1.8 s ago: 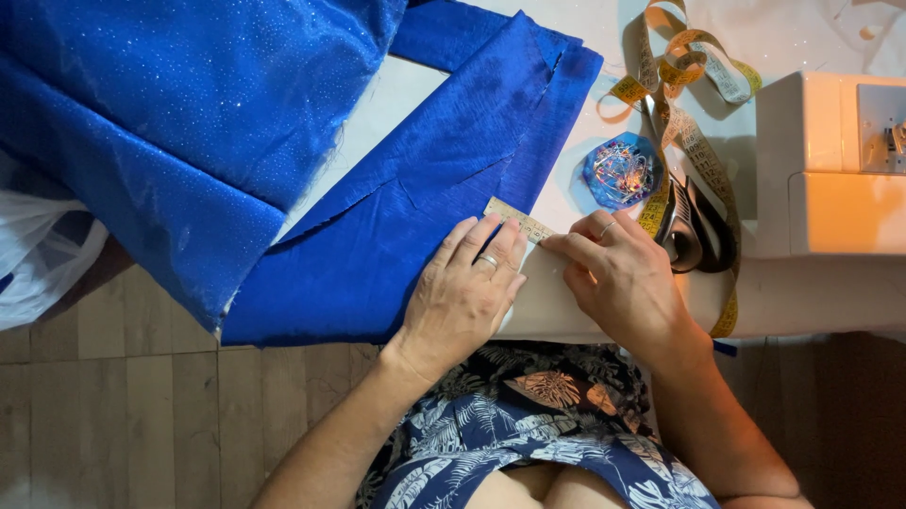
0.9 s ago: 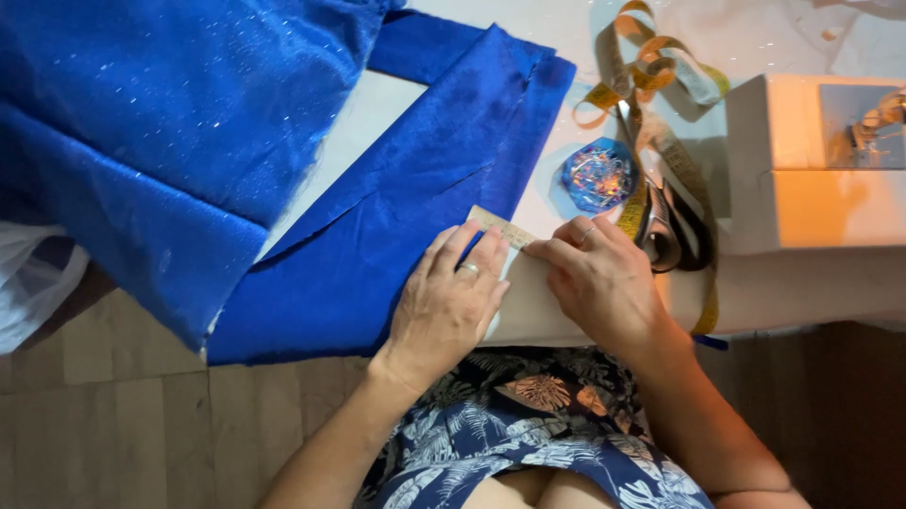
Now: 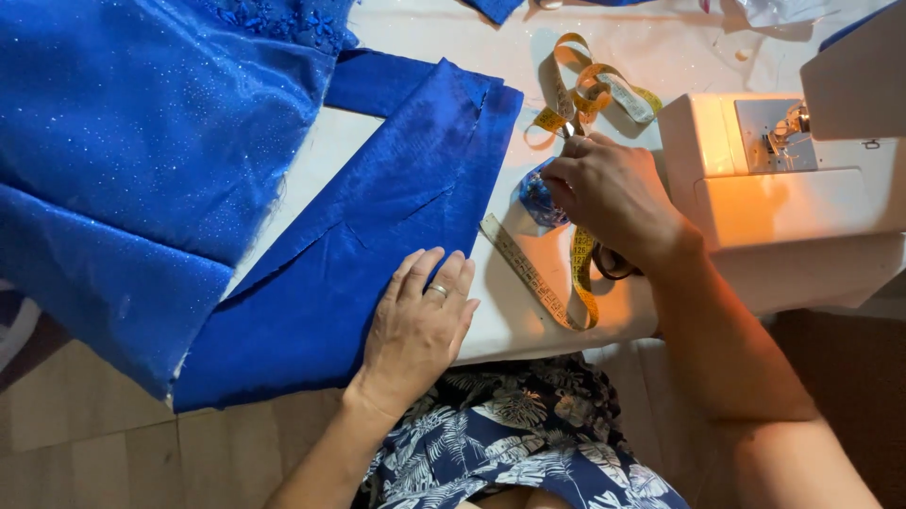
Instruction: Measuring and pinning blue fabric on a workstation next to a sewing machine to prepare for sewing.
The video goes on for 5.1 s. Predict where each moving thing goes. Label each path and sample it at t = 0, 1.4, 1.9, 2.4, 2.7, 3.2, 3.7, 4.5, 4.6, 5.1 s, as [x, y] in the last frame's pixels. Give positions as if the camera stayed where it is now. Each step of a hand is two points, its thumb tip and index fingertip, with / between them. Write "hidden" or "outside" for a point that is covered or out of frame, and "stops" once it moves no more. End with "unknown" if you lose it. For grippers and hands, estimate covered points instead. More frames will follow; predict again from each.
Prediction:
left hand: [478, 300]/[470, 264] [477, 301]/[456, 286] [476, 300]/[465, 268] [477, 298]/[468, 272] [473, 281]/[465, 270] [466, 256]/[469, 259] [460, 251]/[466, 262] [450, 253]/[452, 266] [451, 253]/[453, 268] [441, 245]/[452, 257]
right hand: [545, 184]/[551, 187] [457, 215]/[443, 209] [452, 220]/[446, 214] [452, 222]/[450, 216] [455, 220]/[454, 214] [453, 221]/[454, 219] [450, 226]/[445, 221] [463, 219]/[467, 219] [465, 220]/[470, 220] [464, 223]/[459, 219]

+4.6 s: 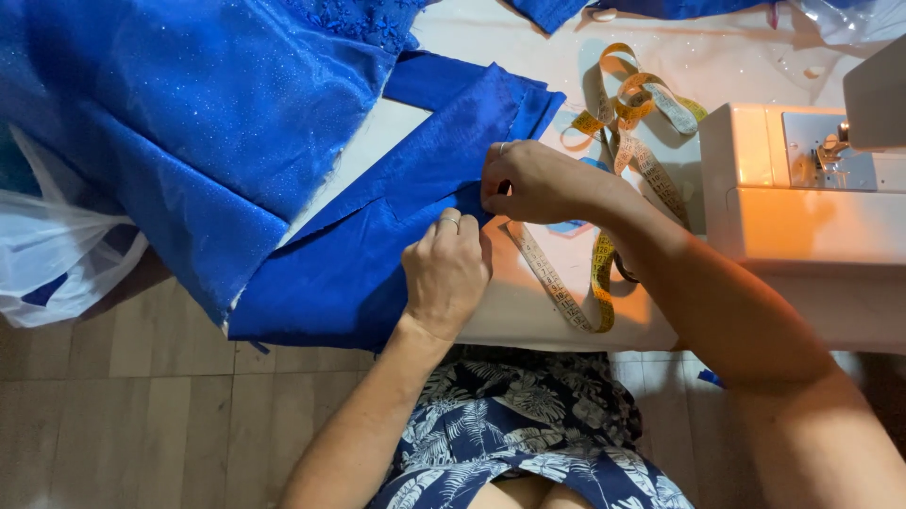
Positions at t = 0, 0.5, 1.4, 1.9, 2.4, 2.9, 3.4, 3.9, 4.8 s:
folded blue satin fabric: [396, 226] [394, 228] [391, 229] [393, 252] [409, 235] [403, 231] [379, 192] [401, 232] [416, 243]
yellow measuring tape: [603, 254] [603, 254] [603, 254] [603, 254] [594, 219] [587, 212] [570, 183] [576, 191] [572, 183]
left hand: [469, 230]/[469, 243] [461, 221]/[469, 233] [463, 245]/[469, 249] [415, 342]/[417, 339] [434, 300]/[431, 277] [384, 101]/[392, 73] [509, 230]/[529, 190] [495, 113]/[496, 110] [513, 170]/[515, 167]
right hand: [487, 203]/[493, 205] [484, 205]/[483, 202] [493, 199]/[488, 183] [454, 293]/[453, 248] [535, 296]/[547, 266] [561, 299]/[566, 276] [561, 277]/[550, 270] [529, 226]/[505, 229] [514, 218]/[508, 207]

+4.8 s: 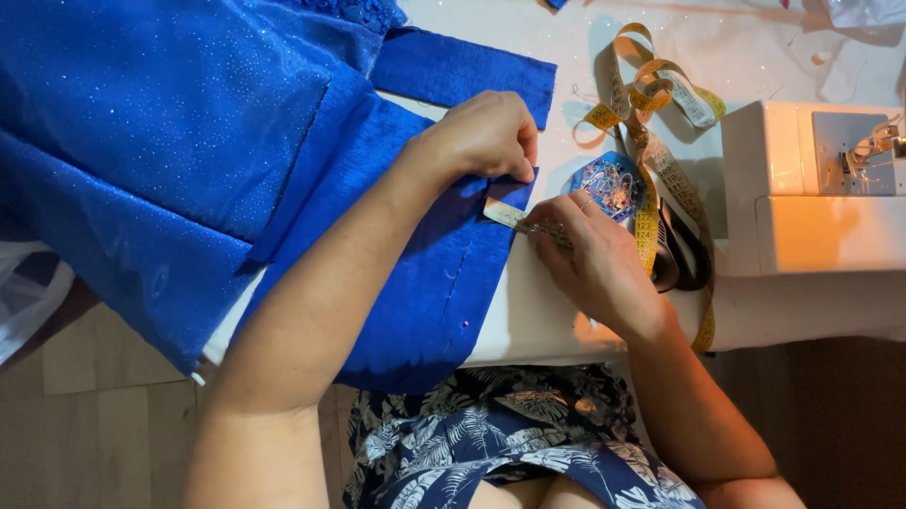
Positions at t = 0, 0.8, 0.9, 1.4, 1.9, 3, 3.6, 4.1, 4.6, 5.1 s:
folded blue satin fabric: [425, 269] [427, 271] [427, 271] [425, 272] [423, 271] [422, 271] [421, 275] [379, 227] [369, 221] [368, 205]
yellow measuring tape: [647, 230] [635, 231] [635, 231] [635, 230] [635, 229] [630, 228] [632, 226] [650, 222] [658, 221] [669, 226]
left hand: [528, 177]/[530, 174] [537, 179]/[536, 173] [537, 179]/[536, 172] [536, 177]/[535, 171] [529, 175]/[530, 169] [530, 172]/[530, 166] [522, 162]/[529, 153] [499, 256]/[517, 229] [502, 259]/[519, 223] [512, 267]/[523, 198]
right hand: [537, 238]/[529, 225] [532, 235]/[527, 217] [532, 235]/[526, 218] [534, 233]/[522, 217] [532, 231]/[524, 216] [531, 231]/[520, 220] [535, 226]/[523, 217] [533, 232]/[524, 220] [523, 207]/[523, 186] [552, 244]/[545, 234]

